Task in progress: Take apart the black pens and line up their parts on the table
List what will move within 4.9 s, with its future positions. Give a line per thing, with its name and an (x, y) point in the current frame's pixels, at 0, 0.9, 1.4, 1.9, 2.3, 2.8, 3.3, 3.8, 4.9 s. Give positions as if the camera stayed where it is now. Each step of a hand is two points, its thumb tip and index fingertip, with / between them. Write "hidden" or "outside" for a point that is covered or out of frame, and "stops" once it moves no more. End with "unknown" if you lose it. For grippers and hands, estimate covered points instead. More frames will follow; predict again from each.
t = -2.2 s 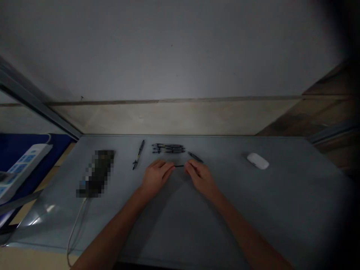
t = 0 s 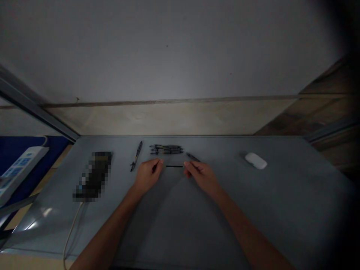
black pen: (155, 167) (154, 165) (154, 165) (153, 165) (155, 166) (155, 166) (155, 166) (160, 170) (163, 173)
left hand: (162, 161)/(157, 171) (160, 159)/(159, 170) (160, 159)/(159, 170) (159, 158)/(157, 169) (161, 160)/(156, 170) (161, 160)/(157, 171) (162, 160)/(156, 171) (165, 166)/(165, 170) (168, 168)/(167, 171)
right hand: (185, 163)/(185, 173) (184, 164)/(184, 165) (185, 164)/(183, 162) (185, 164)/(182, 162) (186, 162)/(185, 171) (186, 162)/(185, 171) (187, 161)/(188, 173) (188, 161)/(185, 160) (192, 158)/(193, 151)

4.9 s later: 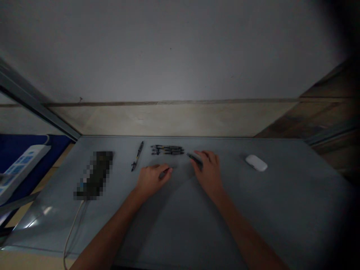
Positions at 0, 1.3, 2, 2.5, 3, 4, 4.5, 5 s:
black pen: (164, 173) (170, 172) (180, 174) (179, 173) (181, 174) (180, 173) (166, 162) (185, 169)
black pen grip section: (195, 159) (178, 171) (188, 176) hidden hidden hidden hidden hidden
left hand: (169, 169)/(168, 172) (169, 174)/(173, 172) (178, 177)/(178, 175) (176, 175)/(176, 178) (180, 179)/(180, 175) (180, 176)/(181, 176) (161, 153)/(161, 156) (183, 183)/(179, 180)
right hand: (193, 159)/(194, 152) (179, 172)/(175, 168) (180, 174)/(189, 183) (181, 173)/(180, 177) (180, 172)/(180, 178) (180, 172)/(186, 180) (175, 173)/(171, 162) (196, 156)/(188, 160)

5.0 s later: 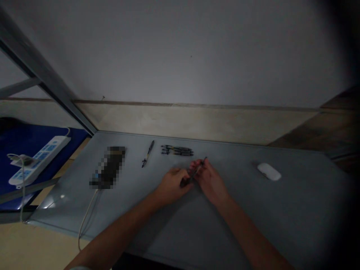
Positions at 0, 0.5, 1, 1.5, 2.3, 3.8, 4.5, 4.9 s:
black pen: (195, 171) (214, 171) stops
left hand: (192, 185)/(188, 182) (186, 172)/(182, 180) (180, 171)/(180, 179) (106, 190)/(99, 184) (107, 192)/(104, 183) (106, 193)/(99, 182) (106, 192)/(96, 182) (111, 180)/(99, 171)
right hand: (207, 159)/(199, 163) (232, 157)/(225, 171) (238, 160)/(229, 173) (237, 156)/(231, 171) (239, 156)/(229, 169) (233, 157)/(227, 170) stops

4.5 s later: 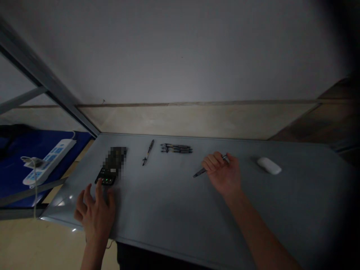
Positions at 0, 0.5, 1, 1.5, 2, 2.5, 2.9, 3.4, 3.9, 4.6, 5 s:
black pen: (210, 167) (210, 165) (206, 167) (206, 166) (206, 167) (206, 166) (202, 170) stops
left hand: (110, 189)/(101, 180) (114, 178)/(103, 170) (118, 167)/(107, 159) (126, 161)/(118, 152) (153, 162)/(155, 156) unknown
right hand: (228, 151)/(224, 164) (228, 150)/(223, 164) (222, 151)/(219, 164) (223, 151)/(218, 163) (221, 153)/(218, 164) stops

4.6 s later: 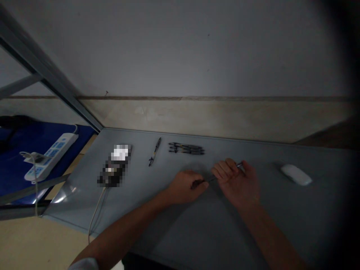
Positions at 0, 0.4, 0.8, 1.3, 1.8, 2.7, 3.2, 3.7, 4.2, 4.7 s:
black pen: (217, 176) (217, 176) (217, 175) (217, 176) (217, 176) (210, 166) (192, 174) (152, 143) (151, 148) (153, 149)
left hand: (210, 186)/(197, 190) (210, 186)/(197, 189) (210, 187)/(198, 189) (210, 187)/(198, 190) (211, 188)/(196, 189) (200, 167)/(196, 176) (187, 155)/(187, 163) (156, 140)/(154, 140) (154, 147)/(153, 151) (155, 146)/(152, 149)
right hand: (242, 158)/(238, 172) (241, 158)/(238, 172) (243, 158)/(238, 172) (243, 159)/(238, 172) (245, 159)/(238, 173) (238, 159)/(229, 161) (197, 184)/(194, 178) (197, 181)/(194, 175) (197, 178)/(194, 176) (197, 177)/(194, 176)

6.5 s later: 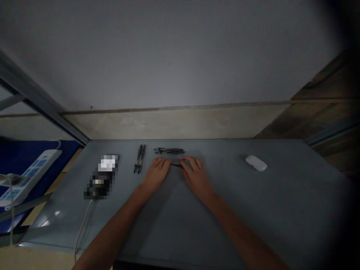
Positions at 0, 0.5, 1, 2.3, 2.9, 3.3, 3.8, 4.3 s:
black pen: (174, 164) (173, 168) (173, 168) (175, 170) (178, 172) (175, 168) (163, 164) (164, 163)
left hand: (167, 166)/(172, 163) (173, 170)/(173, 170) (172, 168)/(171, 172) (174, 172)/(175, 173) (174, 173)/(174, 173) (171, 170)/(172, 170) (162, 163)/(163, 169) (164, 162)/(164, 170)
right hand: (181, 169)/(178, 160) (179, 173)/(176, 170) (180, 170)/(180, 170) (180, 172)/(176, 168) (180, 170)/(178, 173) (182, 169)/(179, 166) (194, 160)/(190, 157) (192, 162)/(191, 151)

